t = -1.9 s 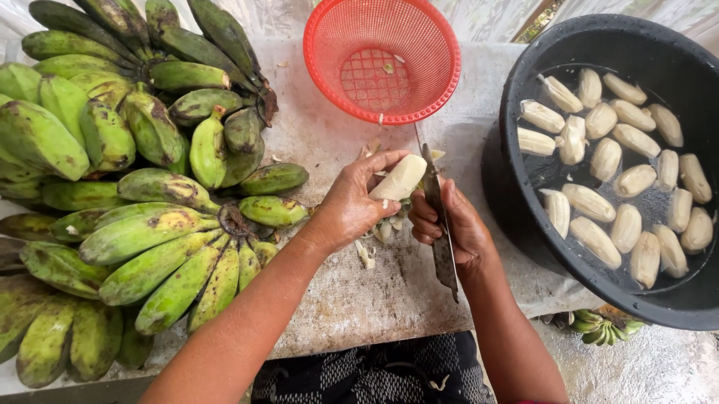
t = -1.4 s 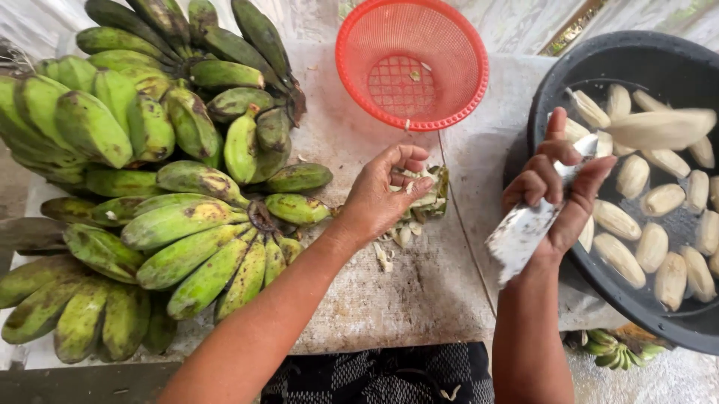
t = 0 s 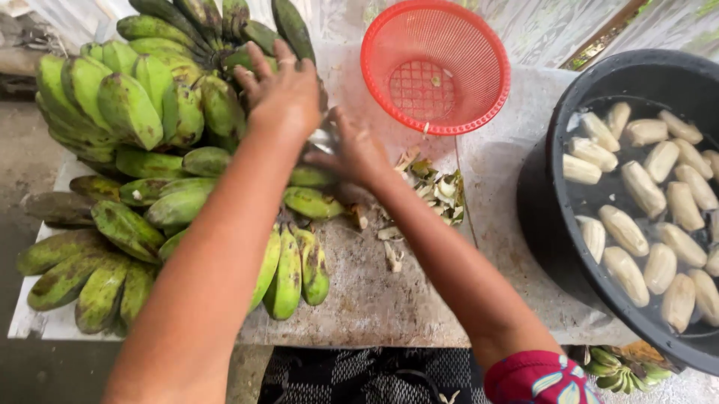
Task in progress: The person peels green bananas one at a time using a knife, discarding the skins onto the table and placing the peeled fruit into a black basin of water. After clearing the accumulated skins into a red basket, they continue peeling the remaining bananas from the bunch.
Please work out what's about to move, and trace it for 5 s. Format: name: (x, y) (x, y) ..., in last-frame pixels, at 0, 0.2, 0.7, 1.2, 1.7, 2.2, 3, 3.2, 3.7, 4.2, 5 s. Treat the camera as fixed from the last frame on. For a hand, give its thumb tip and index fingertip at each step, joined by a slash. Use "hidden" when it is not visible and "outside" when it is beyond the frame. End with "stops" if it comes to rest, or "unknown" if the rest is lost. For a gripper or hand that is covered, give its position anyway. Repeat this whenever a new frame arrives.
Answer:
kitchen knife: (322, 139) (315, 133) (415, 157) (471, 193) (471, 201) (448, 196) (480, 205) (497, 211) (465, 228) (454, 202) (477, 196)
single green banana: (344, 137) (353, 142) (378, 156) (464, 135) (434, 152) (434, 162) (445, 177) (454, 179) (418, 140) (427, 152) (440, 159)
left hand: (309, 127)/(304, 63) (289, 165)/(296, 84) (278, 149)/(291, 81) (462, 145)/(471, 151) (430, 182)/(433, 137) (415, 185)/(429, 135) (433, 202)/(449, 153) (457, 208)/(464, 166) (406, 116)/(425, 120) (414, 134)/(433, 142) (434, 140)/(446, 144)
right hand: (308, 157)/(328, 110) (314, 150)/(326, 114) (387, 158)/(379, 146) (444, 176)/(486, 125) (473, 200)/(468, 161) (443, 200)/(437, 180) (506, 173)/(470, 169) (528, 180)/(483, 171) (467, 204)/(479, 166) (441, 195)/(466, 146) (499, 182)/(476, 167)

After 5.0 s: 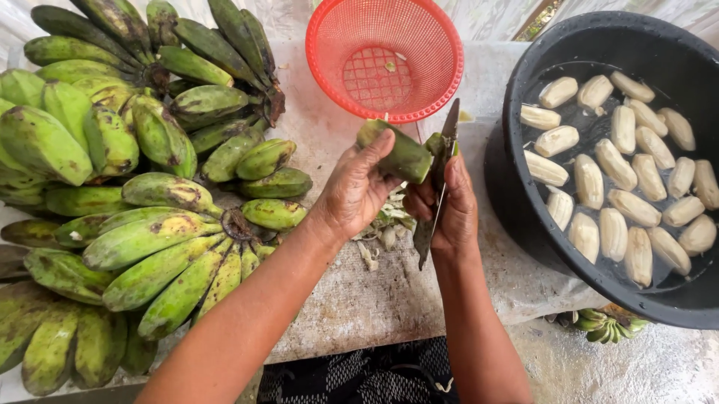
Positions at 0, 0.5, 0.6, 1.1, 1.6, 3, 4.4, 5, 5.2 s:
kitchen knife: (437, 185) (432, 203) (431, 207) (424, 203) (399, 212) (409, 187) (429, 200) (423, 187) (433, 187)
single green banana: (394, 151) (366, 150) (365, 150) (364, 160) (366, 160) (381, 151) (391, 135) (396, 146) (396, 145)
left hand: (384, 133)/(400, 134) (353, 124)/(354, 122) (341, 116)/(361, 121) (341, 126)/(369, 137) (342, 129)/(373, 136) (356, 121)/(381, 116) (402, 139)/(396, 103) (413, 158)/(405, 118) (407, 148)/(406, 114)
right hand: (456, 168)/(433, 154) (439, 177)/(435, 139) (433, 175)/(420, 144) (410, 180)/(404, 154) (379, 225)/(385, 157) (402, 196)/(413, 140) (426, 169)/(412, 125) (437, 152)/(419, 152) (448, 146)/(423, 167)

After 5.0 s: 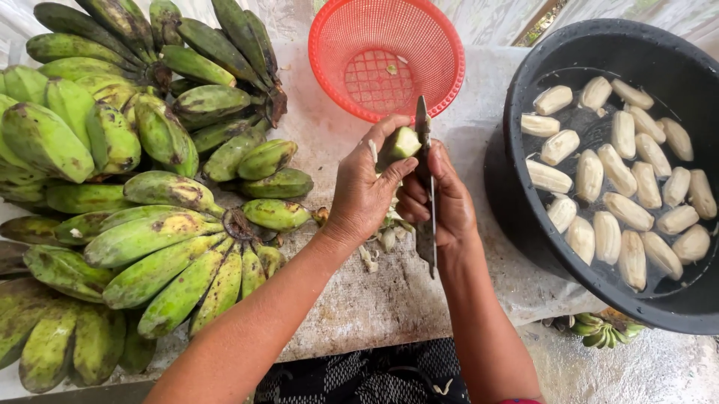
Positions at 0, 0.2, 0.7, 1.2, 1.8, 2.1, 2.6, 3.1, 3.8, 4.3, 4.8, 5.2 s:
kitchen knife: (426, 189) (435, 189) (434, 213) (411, 207) (431, 193) (423, 206) (417, 186) (425, 216) (410, 204) (404, 204) (431, 221) (409, 210)
single green banana: (400, 147) (399, 146) (377, 147) (379, 147) (386, 138) (389, 141) (394, 143) (381, 145) (377, 142) (388, 140) (377, 144) (377, 149)
left hand: (417, 159)/(410, 119) (411, 149)/(410, 116) (353, 110)/(370, 103) (359, 121)/(370, 108) (369, 129)/(378, 108) (385, 135)/(384, 111) (412, 153)/(401, 123) (363, 122)/(370, 111) (359, 119)/(363, 110) (394, 141)/(386, 118) (351, 113)/(373, 110) (355, 117)/(378, 113)
right hand: (441, 154)/(422, 154) (452, 149)/(426, 169) (435, 190)/(428, 148) (395, 192)/(399, 152) (447, 158)/(411, 140) (415, 172)/(406, 132) (432, 150)/(415, 155) (420, 184)/(407, 147) (397, 190)/(400, 153) (416, 170)/(403, 165) (443, 185)/(396, 178) (390, 217)/(398, 158)

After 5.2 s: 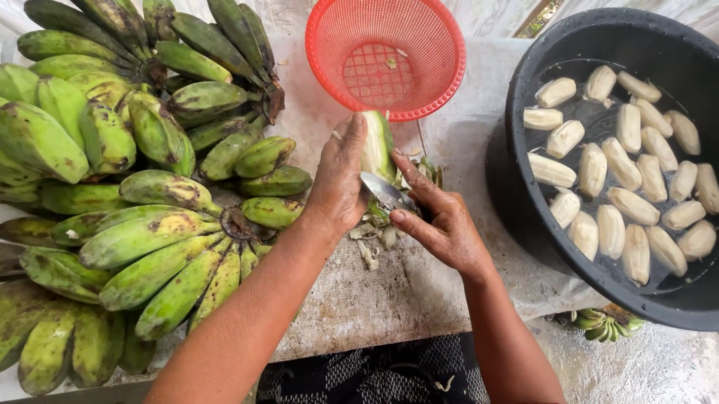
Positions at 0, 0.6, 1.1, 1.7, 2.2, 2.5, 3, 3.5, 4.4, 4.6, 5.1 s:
kitchen knife: (410, 210) (402, 203) (417, 217) (419, 183) (422, 196) (418, 180) (434, 198) (439, 204) (445, 202) (431, 199) (439, 190)
single green banana: (376, 147) (373, 151) (382, 159) (385, 162) (389, 164) (390, 163) (394, 172) (399, 176) (397, 142) (400, 140) (407, 154)
left hand: (353, 115)/(378, 111) (354, 118)/(376, 118) (365, 123)/(386, 129) (371, 126)/(392, 135) (376, 125)/(400, 136) (376, 126)/(395, 133) (393, 134)/(411, 149) (399, 139)/(420, 148) (403, 141)/(406, 119) (414, 160)/(415, 127) (426, 175)/(422, 129)
right hand: (390, 217)/(398, 157) (386, 211)/(388, 162) (420, 200)/(405, 171) (405, 191)/(404, 152) (417, 185)/(407, 173) (406, 181)/(407, 138) (444, 179)/(426, 156) (468, 164)/(436, 202) (459, 168)/(420, 159) (423, 183)/(424, 135) (449, 163)/(439, 154)

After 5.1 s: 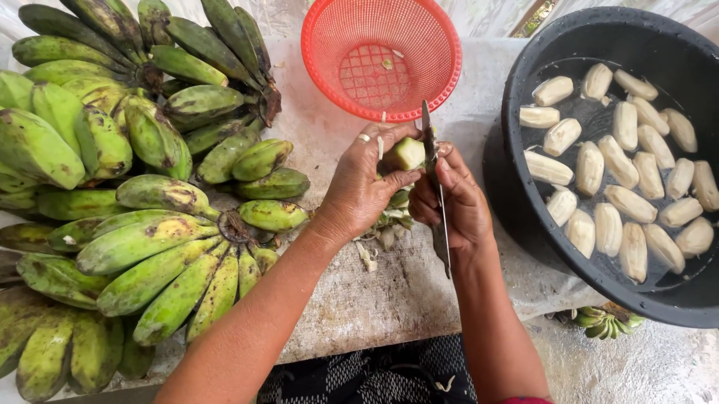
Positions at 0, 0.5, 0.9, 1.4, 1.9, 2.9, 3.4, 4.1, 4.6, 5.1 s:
kitchen knife: (436, 191) (437, 208) (424, 190) (423, 198) (413, 202) (409, 201) (432, 193) (428, 188) (427, 195) (438, 201)
single green banana: (403, 156) (396, 141) (402, 142) (387, 135) (387, 137) (373, 131) (407, 153) (399, 130) (400, 140) (401, 139)
left hand: (423, 176)/(417, 130) (403, 140)/(403, 107) (412, 157)/(408, 112) (382, 129)/(384, 95) (393, 135)/(390, 98) (355, 120)/(365, 103) (385, 141)/(390, 111) (410, 149)/(404, 99) (410, 158)/(408, 112) (409, 152)/(406, 106)
right hand: (445, 164)/(435, 155) (437, 180)/(419, 137) (433, 163)/(423, 148) (432, 182)/(409, 150) (421, 177)/(403, 149) (392, 203)/(410, 147) (439, 162)/(431, 137) (415, 180)/(421, 133) (433, 168)/(423, 148) (440, 186)/(419, 139)

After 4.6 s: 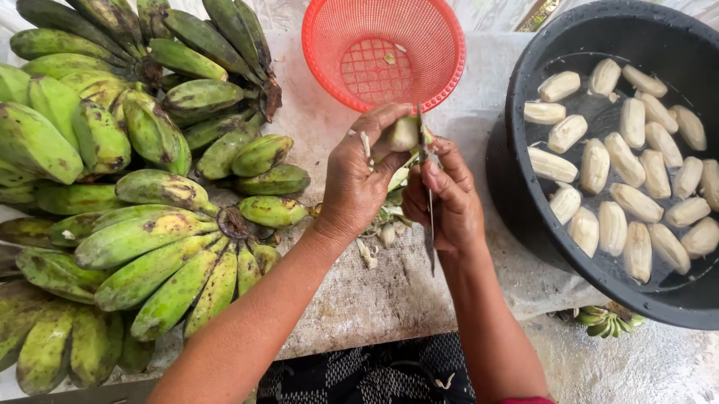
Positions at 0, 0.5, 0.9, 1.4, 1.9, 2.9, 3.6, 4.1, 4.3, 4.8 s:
kitchen knife: (427, 193) (438, 199) (435, 196) (418, 190) (438, 198) (429, 189) (408, 201) (420, 202) (428, 205) (448, 205)
single green banana: (400, 137) (401, 135) (398, 136) (398, 132) (393, 127) (382, 134) (372, 127) (378, 130) (386, 140) (372, 136)
left hand: (410, 155)/(408, 108) (409, 149)/(406, 102) (403, 141)/(402, 97) (410, 152)/(404, 103) (384, 127)/(390, 89) (376, 124)/(382, 103) (354, 114)/(367, 102) (360, 117)/(373, 97) (365, 120)/(379, 103) (372, 129)/(366, 102)
right hand: (433, 166)/(424, 145) (440, 184)/(420, 136) (431, 183)/(419, 134) (424, 161)/(409, 133) (455, 162)/(418, 166) (445, 148)/(411, 150) (396, 198)/(408, 154) (439, 169)/(415, 179) (446, 171)/(420, 185) (462, 164)/(416, 150)

